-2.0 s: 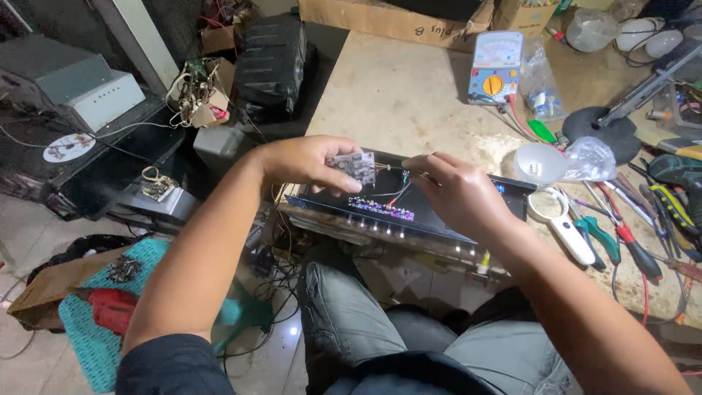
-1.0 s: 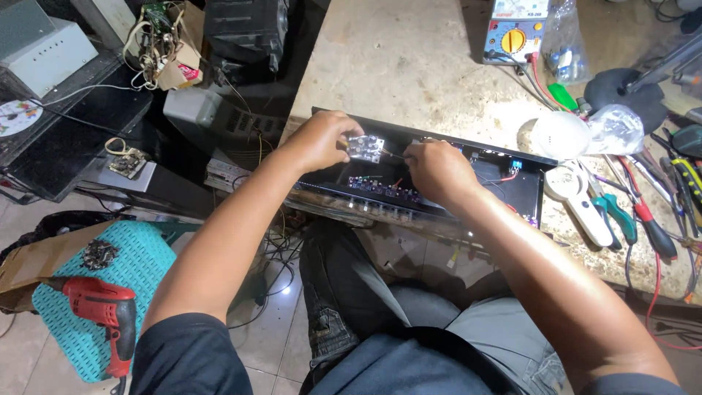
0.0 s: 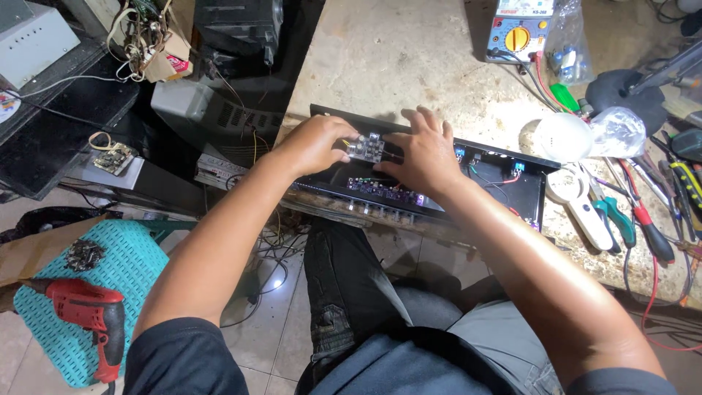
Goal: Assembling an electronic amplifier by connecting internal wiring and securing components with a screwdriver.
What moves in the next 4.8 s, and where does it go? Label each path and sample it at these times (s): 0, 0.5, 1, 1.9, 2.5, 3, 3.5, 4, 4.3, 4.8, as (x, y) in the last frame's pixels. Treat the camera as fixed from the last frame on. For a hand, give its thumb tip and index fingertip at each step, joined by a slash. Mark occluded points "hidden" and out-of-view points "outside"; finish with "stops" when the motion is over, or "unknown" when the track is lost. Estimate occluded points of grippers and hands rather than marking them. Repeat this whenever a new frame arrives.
small clear plastic bag of parts: (618, 133) (618, 133) (618, 133) (618, 133) (618, 133) (618, 133) (618, 133) (618, 133) (618, 133) (666, 91)
black amplifier chassis: (420, 181) (420, 181) (420, 181) (420, 181) (420, 181) (420, 181) (420, 181) (420, 181) (420, 181) (435, 186)
left hand: (344, 160)/(353, 140) (344, 162)/(354, 127) (344, 161)/(354, 128) (348, 157)/(349, 139) (349, 158)/(351, 125) (303, 254)/(286, 246) (365, 249)/(351, 240) (343, 207)/(317, 186) (298, 189)/(275, 177) (333, 192)/(309, 186)
right hand: (381, 170)/(387, 140) (381, 167)/(385, 144) (382, 168)/(386, 146) (377, 166)/(383, 141) (433, 141)/(436, 114) (604, 250)/(610, 247) (592, 236)/(607, 229) (627, 229)/(639, 222) (658, 176)/(676, 161) (675, 105)/(685, 102)

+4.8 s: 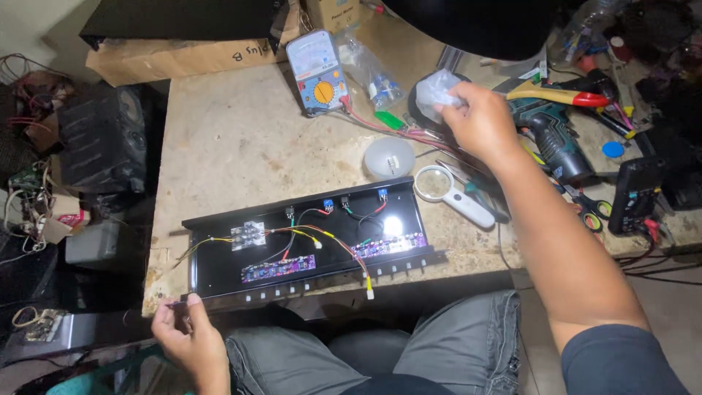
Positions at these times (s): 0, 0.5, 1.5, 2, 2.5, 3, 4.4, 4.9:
small clear plastic bag of parts: (438, 94) (344, 110) (319, 127) (307, 140) (314, 134) (310, 146) (314, 153) (316, 152)
left hand: (192, 299)/(169, 303) (224, 251)/(209, 235) (328, 121)/(323, 119) (310, 130)/(306, 129) (313, 119)/(317, 120) (298, 130)/(306, 139) (309, 138)/(303, 144) (310, 138)/(307, 144)
right hand: (439, 108)/(449, 100) (354, 128)/(356, 118) (324, 127)/(316, 117) (385, 126)/(386, 127) (319, 130)/(314, 130) (364, 135)/(368, 140) (366, 135)/(374, 133) (332, 135)/(331, 134)

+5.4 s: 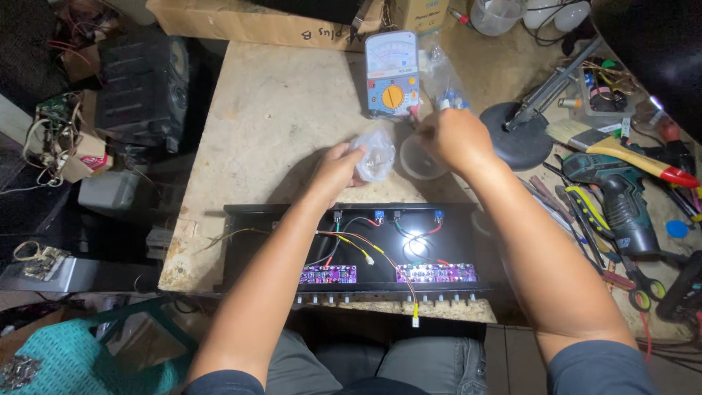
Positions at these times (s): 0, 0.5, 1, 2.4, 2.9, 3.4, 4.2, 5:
small clear plastic bag of parts: (374, 154) (374, 160) (367, 158) (377, 151) (370, 158) (358, 160) (338, 161) (342, 167)
left hand: (367, 144)/(358, 146) (370, 148)/(358, 146) (366, 142)/(356, 144) (357, 164)/(353, 150) (351, 160)/(351, 150) (368, 154)/(360, 141) (340, 154)/(339, 144) (339, 165)/(340, 148)
right hand: (424, 140)/(424, 135) (427, 150)/(425, 146) (371, 188)/(366, 173) (391, 137)/(386, 153) (377, 153)/(373, 156) (356, 172)/(363, 157) (346, 168)/(344, 158) (350, 169)/(346, 157)

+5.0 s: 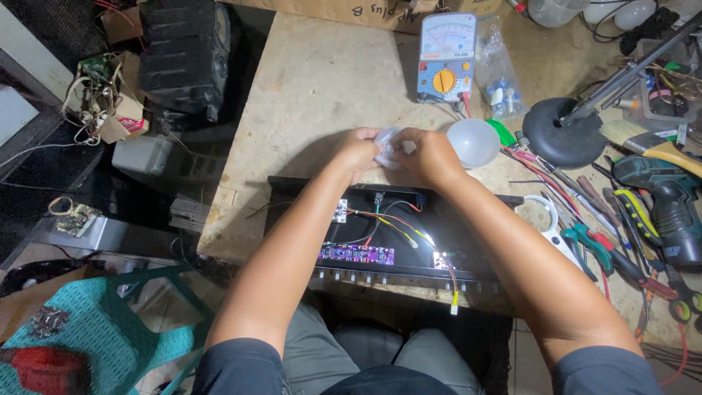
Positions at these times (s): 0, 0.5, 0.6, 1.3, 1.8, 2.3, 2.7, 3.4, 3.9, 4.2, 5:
left hand: (382, 147)/(383, 130) (392, 148)/(382, 138) (388, 145)/(381, 136) (382, 152)/(377, 135) (392, 151)/(380, 135) (388, 148)/(376, 135) (386, 147)/(373, 133) (386, 138)/(376, 125) (236, 179)/(232, 170) (227, 234)/(223, 231) (216, 207)/(214, 208)
right hand: (395, 151)/(393, 138) (396, 153)/(398, 147) (394, 153)/(393, 144) (395, 154)/(391, 143) (395, 154)/(390, 144) (393, 154)/(390, 145) (395, 154)/(393, 146) (407, 141)/(407, 135) (358, 173)/(357, 168) (335, 210)/(333, 204) (302, 217)/(300, 209)

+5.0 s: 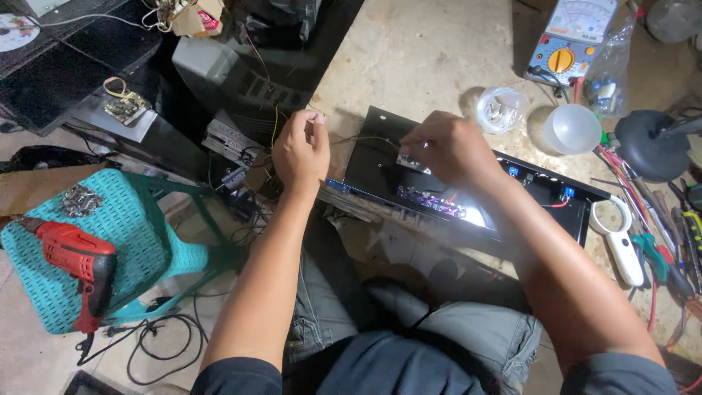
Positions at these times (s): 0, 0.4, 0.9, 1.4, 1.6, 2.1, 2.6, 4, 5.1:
right hand: (406, 151)/(406, 143) (441, 179)/(441, 172) (439, 175)/(438, 169) (432, 178)/(433, 175) (439, 183)/(437, 180) (433, 176)/(434, 169) (433, 175)/(434, 170) (433, 177)/(432, 172) (431, 184)/(434, 179)

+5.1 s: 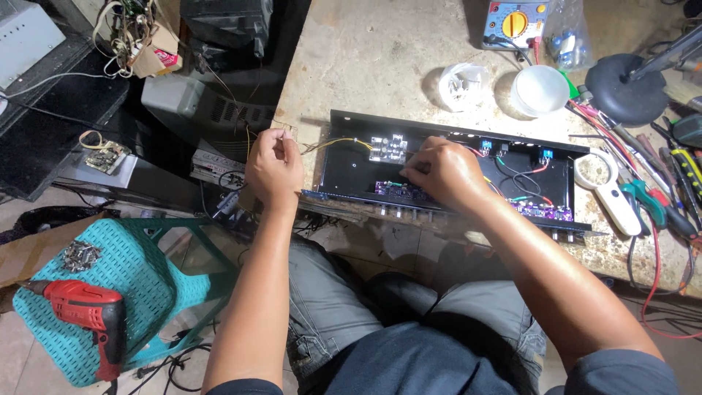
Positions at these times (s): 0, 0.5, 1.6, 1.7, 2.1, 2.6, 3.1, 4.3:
right hand: (408, 175)/(410, 169) (406, 168)/(408, 161) (360, 165)/(364, 161) (358, 165)/(361, 163) (355, 167)/(357, 161) (367, 120)/(380, 116) (367, 136)/(374, 127) (377, 135)/(380, 128)

